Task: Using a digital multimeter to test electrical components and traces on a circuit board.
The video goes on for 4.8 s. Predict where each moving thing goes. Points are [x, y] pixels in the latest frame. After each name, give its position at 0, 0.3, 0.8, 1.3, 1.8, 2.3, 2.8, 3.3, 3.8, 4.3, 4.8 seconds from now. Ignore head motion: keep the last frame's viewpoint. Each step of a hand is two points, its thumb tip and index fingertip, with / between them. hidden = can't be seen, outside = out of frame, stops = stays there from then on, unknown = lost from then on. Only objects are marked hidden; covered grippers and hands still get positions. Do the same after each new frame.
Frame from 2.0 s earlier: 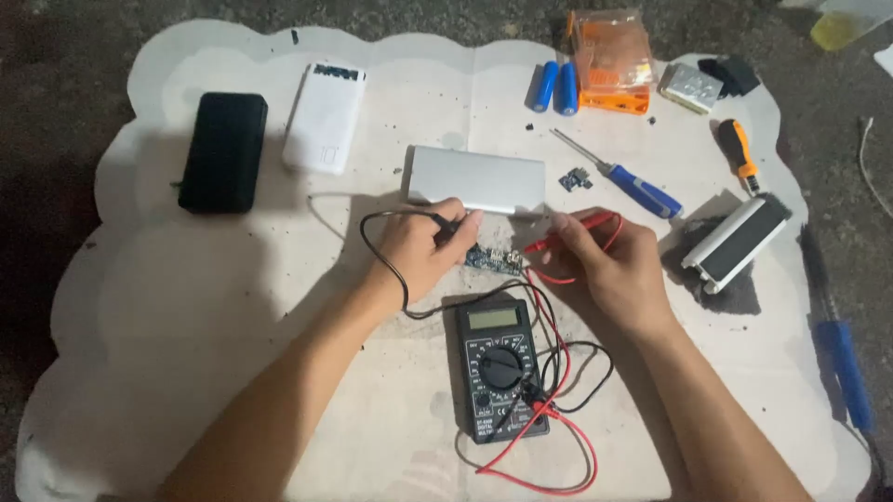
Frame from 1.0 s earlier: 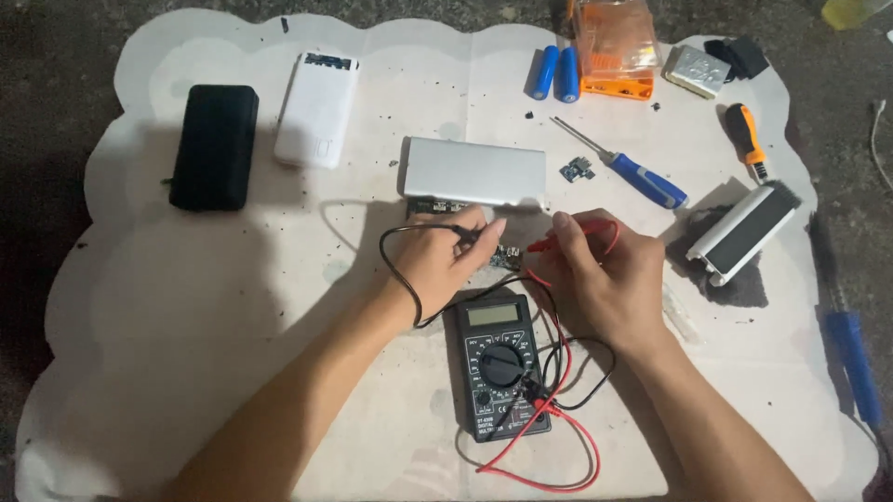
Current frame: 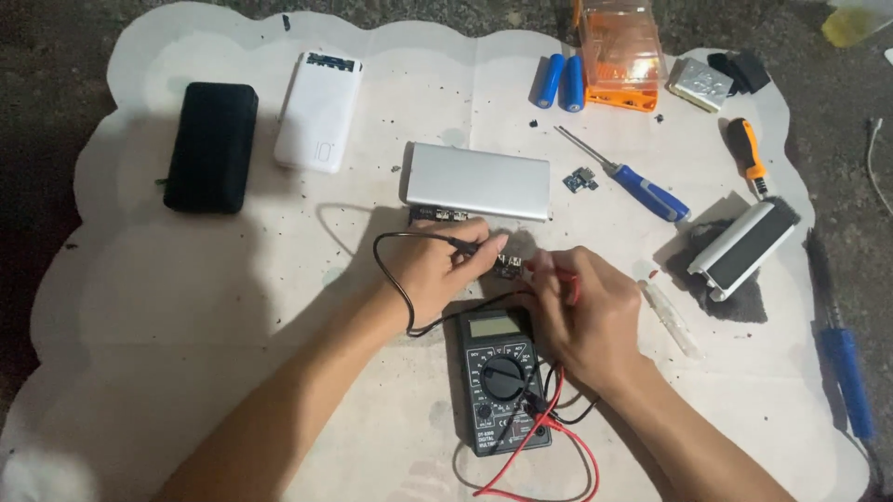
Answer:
black multimeter probe: [467, 248] [467, 245] [468, 244] [469, 244] [467, 244] [449, 230] [453, 233] [459, 238] stops
red multimeter probe: [554, 275] [566, 247] [568, 245] [569, 245] [569, 245] [567, 245] [566, 245] [567, 246] [553, 250] [554, 248] [565, 241]
left hand: [497, 236]/[471, 264] [498, 238]/[477, 266] [498, 239]/[479, 268] [501, 239]/[480, 263] [502, 233]/[478, 264] [487, 219]/[468, 249] [492, 221]/[472, 249] stops
right hand: [542, 268]/[547, 272] [572, 226]/[556, 245] [578, 219]/[564, 239] [573, 221]/[560, 239] [576, 223]/[564, 241] [570, 226]/[558, 242] [566, 227]/[556, 243] [569, 226]/[558, 241] [547, 237]/[540, 247] [546, 238]/[540, 247] [563, 223]/[550, 237]

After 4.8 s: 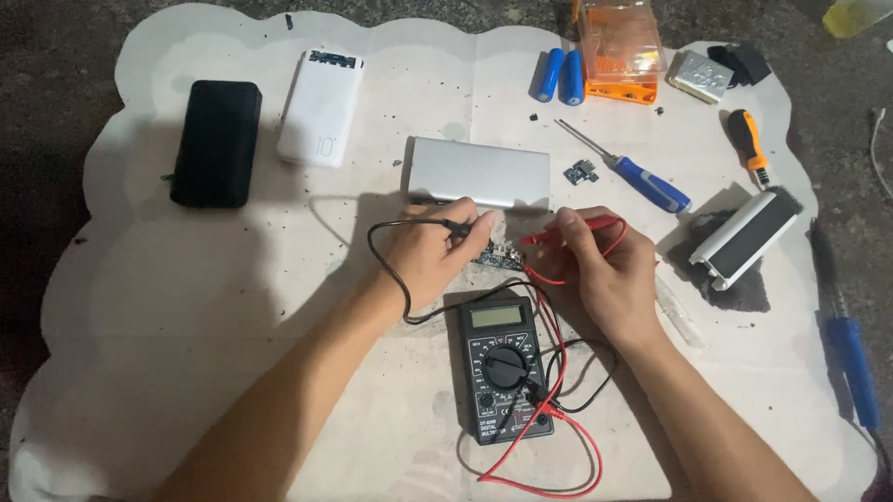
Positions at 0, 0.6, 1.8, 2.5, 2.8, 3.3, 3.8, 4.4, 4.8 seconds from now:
right hand: [562, 214]/[549, 228] [561, 216]/[550, 232] [565, 216]/[561, 240] [549, 221]/[545, 237] [543, 222]/[539, 239] [548, 224]/[545, 239] [542, 224]/[537, 240] [546, 222]/[541, 237] [550, 222]/[547, 235]

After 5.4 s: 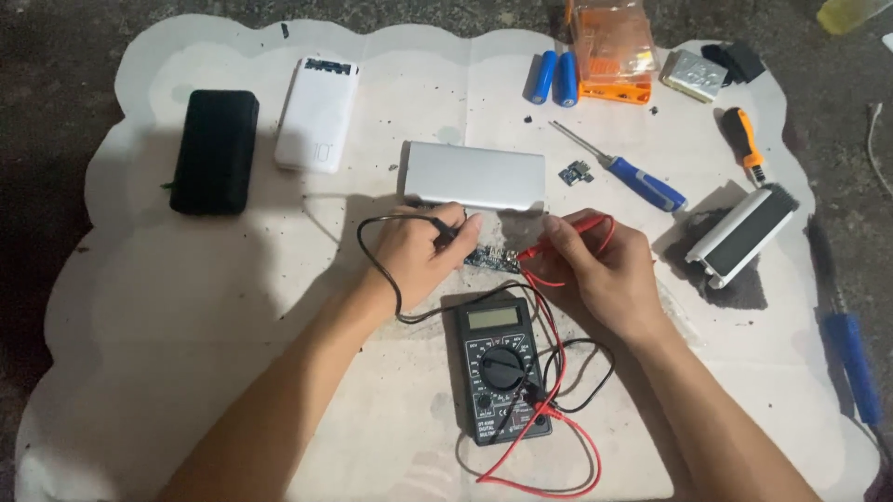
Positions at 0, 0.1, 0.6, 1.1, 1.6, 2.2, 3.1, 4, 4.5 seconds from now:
red multimeter probe: [558, 238] [557, 238] [558, 239] [537, 249] [540, 250] [540, 254] [561, 242] [554, 243] [553, 248]
right hand: [543, 226]/[539, 241] [541, 223]/[539, 238] [544, 224]/[538, 237] [502, 251]/[503, 249] [510, 248]/[502, 256] [518, 255]/[508, 262] [542, 233]/[539, 248] [535, 239]/[530, 247] [525, 250]/[523, 252]

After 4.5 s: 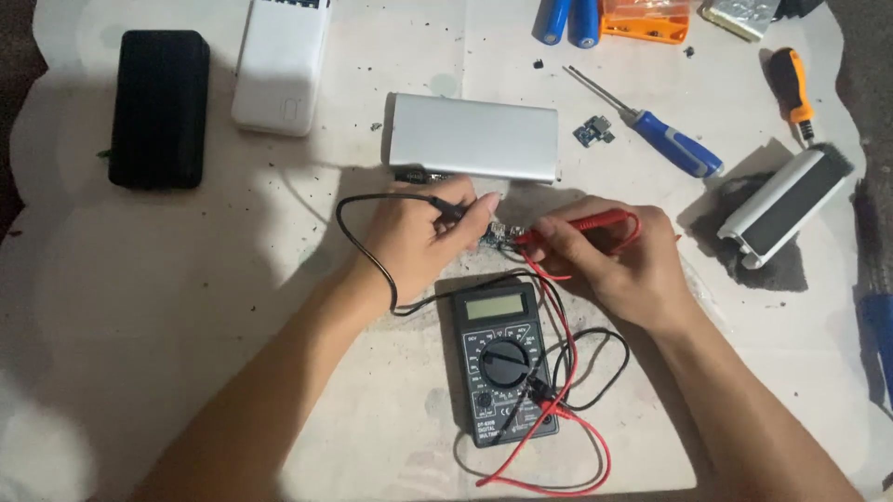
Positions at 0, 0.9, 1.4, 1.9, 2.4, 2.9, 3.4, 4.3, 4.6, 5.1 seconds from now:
black multimeter probe: [452, 211] [438, 206] [441, 207] [446, 210] [448, 213] [455, 227] [465, 237] [451, 218] stops
red multimeter probe: [567, 227] [585, 222] [588, 209] [576, 223] [571, 229] [569, 230] [572, 226] [571, 219] stops
left hand: [497, 201]/[466, 236] [482, 190]/[463, 228] [485, 196]/[460, 229] [491, 199]/[462, 233] [494, 200]/[462, 237] [499, 207]/[456, 244] [505, 219]/[465, 248] [495, 201]/[465, 235] stops
right hand: [533, 229]/[530, 232] [554, 214]/[546, 226] [568, 198]/[557, 210] [535, 223]/[531, 224] [541, 226]/[534, 230] [542, 226]/[536, 232] [542, 220]/[541, 231] [536, 221]/[533, 225] [533, 219]/[529, 222] [537, 213]/[533, 218]

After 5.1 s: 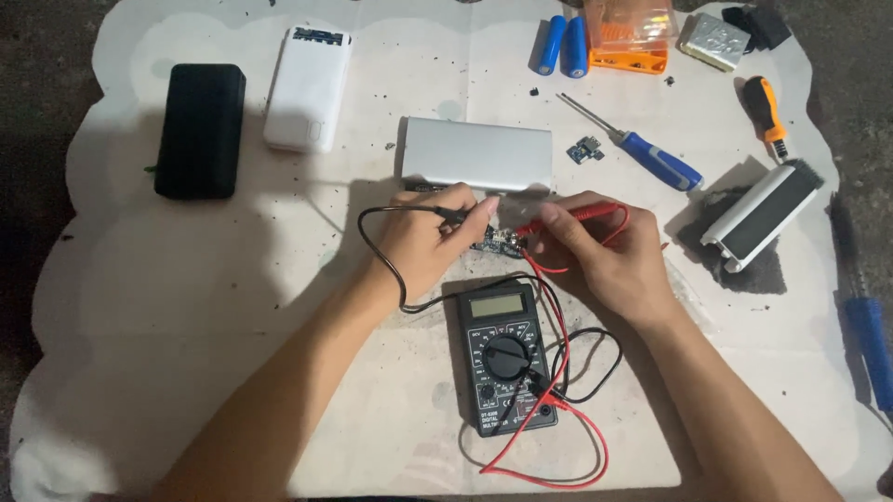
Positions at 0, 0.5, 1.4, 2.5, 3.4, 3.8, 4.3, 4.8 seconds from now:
red multimeter probe: [565, 219] [558, 222] [565, 217] [560, 231] [560, 232] [557, 234] [558, 236] [562, 240]
small circuit board with USB ports: [498, 241] [498, 241] [493, 245] [495, 260] stops
right hand: [534, 217]/[531, 223] [532, 220]/[527, 221] [534, 210]/[529, 214] [537, 223]/[535, 240] [534, 227]/[531, 244] [534, 228]/[532, 247] [533, 236]/[532, 255] [532, 237]/[530, 254]

